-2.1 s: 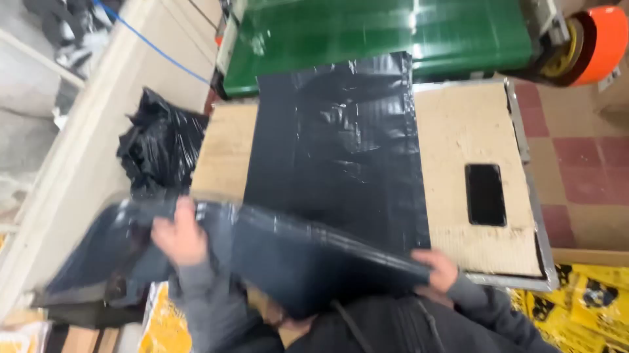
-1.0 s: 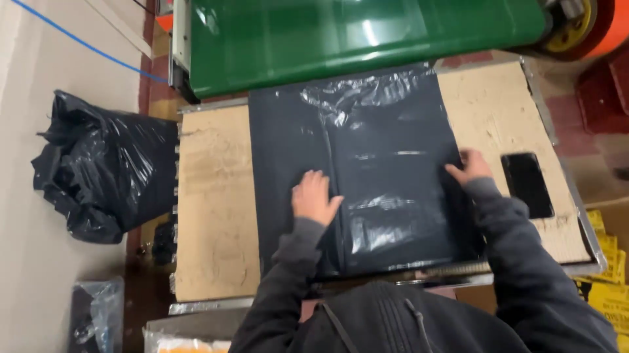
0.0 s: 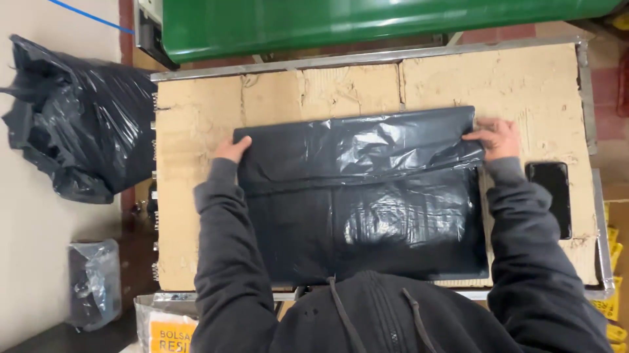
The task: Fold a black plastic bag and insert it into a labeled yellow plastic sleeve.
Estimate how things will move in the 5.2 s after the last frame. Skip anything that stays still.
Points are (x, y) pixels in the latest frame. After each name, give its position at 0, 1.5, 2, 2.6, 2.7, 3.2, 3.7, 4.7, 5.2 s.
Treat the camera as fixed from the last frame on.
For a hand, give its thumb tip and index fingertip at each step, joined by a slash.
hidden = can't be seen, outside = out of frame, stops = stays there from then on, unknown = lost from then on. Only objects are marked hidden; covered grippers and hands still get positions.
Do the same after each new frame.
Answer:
black plastic bag: (359, 196) (340, 213) (375, 218) (405, 222) (406, 225) (373, 204) (381, 198) (398, 242) (388, 234)
yellow printed plastic sleeve: (175, 335) (175, 335) (175, 335) (175, 335) (175, 335) (175, 335) (218, 322) (239, 163) (259, 173)
left hand: (247, 133)/(241, 130) (265, 224)/(234, 201) (348, 275)/(345, 266) (359, 206)/(343, 201) (372, 198)/(355, 189) (289, 321)/(287, 313) (255, 342)/(249, 341) (294, 190)/(295, 188) (315, 225)/(305, 204)
right hand: (479, 142)/(468, 136) (433, 204)/(464, 181) (357, 277)/(347, 253) (429, 266)/(424, 259) (452, 248)/(462, 240) (398, 188)/(397, 177) (412, 193)/(411, 179) (440, 242)/(439, 228) (426, 231)/(423, 221)

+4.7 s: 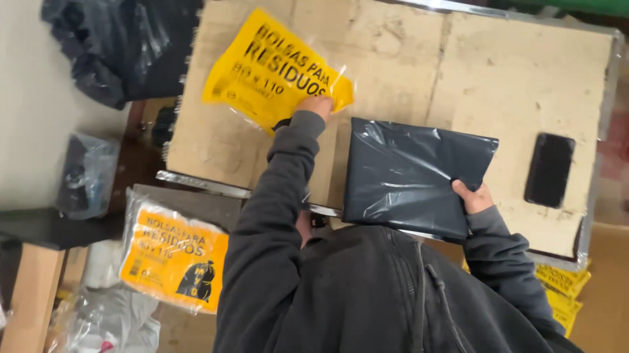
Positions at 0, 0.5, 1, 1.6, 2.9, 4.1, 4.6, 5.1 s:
black plastic bag: (413, 178) (404, 172) (400, 143) (367, 155) (456, 269) hidden hidden hidden
yellow printed plastic sleeve: (275, 76) (300, 77) (279, 96) (284, 81) (483, 256) outside hidden hidden
black plastic bag: hidden hidden hidden hidden hidden hidden outside (421, 6)
left hand: (328, 107)/(329, 106) (342, 141)/(339, 117) (329, 141)/(319, 131) (298, 155)/(290, 143) (389, 261)/(398, 269) (440, 101)/(439, 103) (442, 43)/(447, 51) (351, 98)/(354, 100)
right hand: (455, 182)/(456, 171) (443, 171)/(441, 165) (435, 132)/(430, 126) (393, 188)/(394, 184) (425, 284)/(478, 248) (494, 328)/(496, 327) (477, 306)/(466, 300) (463, 237)/(469, 236)

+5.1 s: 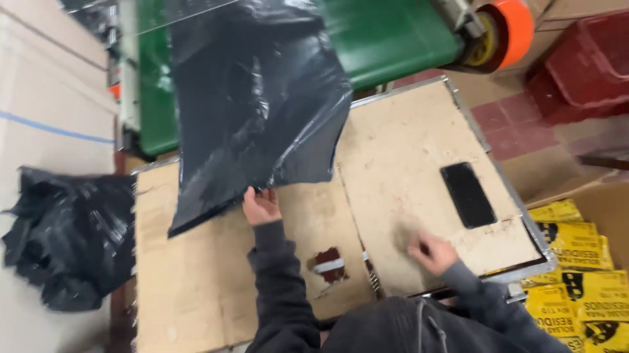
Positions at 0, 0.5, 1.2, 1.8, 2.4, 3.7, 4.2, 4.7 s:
black plastic bag: (258, 103) (236, 286) (278, 203) (255, 205) (271, 183) (255, 198) (264, 222) (290, 240)
left hand: (249, 188)/(252, 187) outside (208, 294)/(199, 299) (222, 234)/(205, 219) (239, 146)/(240, 139) (190, 248)/(190, 242) (266, 240)/(257, 218) (244, 313)/(231, 271)
right hand: (410, 251)/(416, 247) (379, 289)/(373, 276) (388, 232)/(401, 226) (353, 177)/(366, 165) (318, 97)/(322, 90) (360, 187)/(353, 180) (292, 239)/(288, 214) (341, 226)/(352, 201)

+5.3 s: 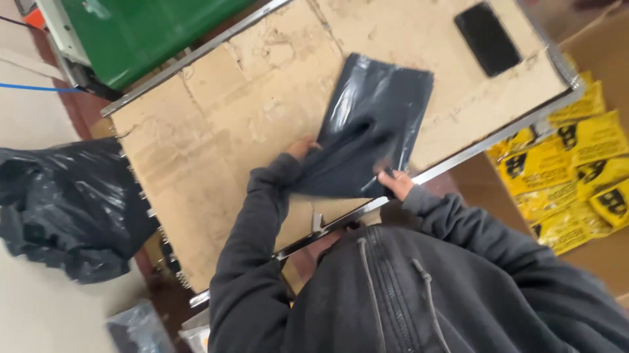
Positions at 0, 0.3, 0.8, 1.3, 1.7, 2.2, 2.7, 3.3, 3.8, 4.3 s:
black plastic bag: (369, 127) (379, 121) (364, 164) (344, 133) (340, 136) (345, 171) (366, 172) (366, 180) (367, 182) (334, 178)
yellow printed plastic sleeve: (212, 345) (212, 345) (212, 345) outside outside (131, 293) (226, 127) (254, 113) (246, 122) (247, 115)
left hand: (318, 145)/(320, 145) (329, 137)/(318, 145) (332, 193)/(322, 185) (288, 341)/(272, 341) (269, 349)/(267, 347) (132, 321)/(122, 322) (273, 153)/(267, 148) (280, 163)/(272, 153) (283, 161)/(277, 155) (260, 183)/(253, 176)
right hand: (379, 174)/(374, 174) (404, 156)/(394, 158) (388, 118)/(385, 114) (368, 112)/(370, 108) (366, 107)/(363, 104) (370, 146)/(363, 138) (402, 151)/(395, 146) (399, 160)/(395, 158) (400, 165)/(395, 159) (374, 211)/(379, 221)

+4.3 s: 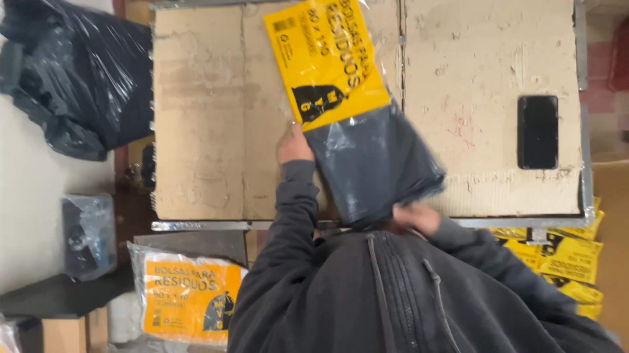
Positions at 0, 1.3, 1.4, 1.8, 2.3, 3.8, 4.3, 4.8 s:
black plastic bag: (374, 165) (587, 255) (612, 281) outside hidden hidden hidden hidden
yellow printed plastic sleeve: (326, 64) (579, 226) (621, 265) outside hidden hidden hidden hidden
black plastic bag: hidden hidden hidden hidden hidden (289, 151) (330, 101) (329, 86)
left hand: (302, 136)/(299, 126) (526, 308)/(551, 302) (566, 286)/(590, 283) (403, 61)/(403, 63) (359, 32)/(361, 39) (189, 101)/(179, 85) (233, 151)/(211, 143) (355, 86)/(346, 59)
right hand: (397, 212)/(395, 223) (565, 251)/(577, 213) (603, 288)/(603, 271) outside (519, 256)/(524, 258) (455, 194)/(444, 181) (448, 135)/(458, 133) (423, 17)/(426, 35)

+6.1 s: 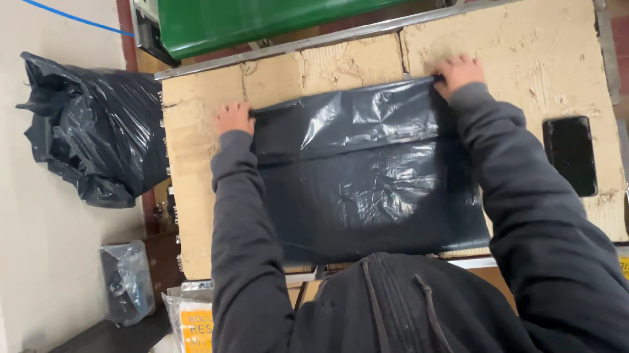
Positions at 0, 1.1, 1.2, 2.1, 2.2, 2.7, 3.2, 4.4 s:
black plastic bag: (366, 175) (354, 214) (358, 211) (434, 196) (434, 197) (421, 250) (359, 206) (362, 234)
yellow printed plastic sleeve: (197, 329) (197, 329) (197, 329) (197, 329) (197, 329) (197, 329) (197, 329) (178, 287)
left hand: (254, 122)/(248, 106) (340, 225)/(319, 192) (313, 238)/(286, 206) (364, 196)/(365, 195) (370, 202)/(359, 201) (407, 239)/(399, 227) (280, 343)/(281, 341) (221, 305)/(217, 300)
right hand: (437, 86)/(435, 74) (358, 217)/(367, 185) (403, 203)/(418, 173) (433, 246)/(425, 239) (431, 257)/(428, 238) (460, 230)/(471, 186) (383, 199)/(382, 185) (392, 221)/(391, 209)

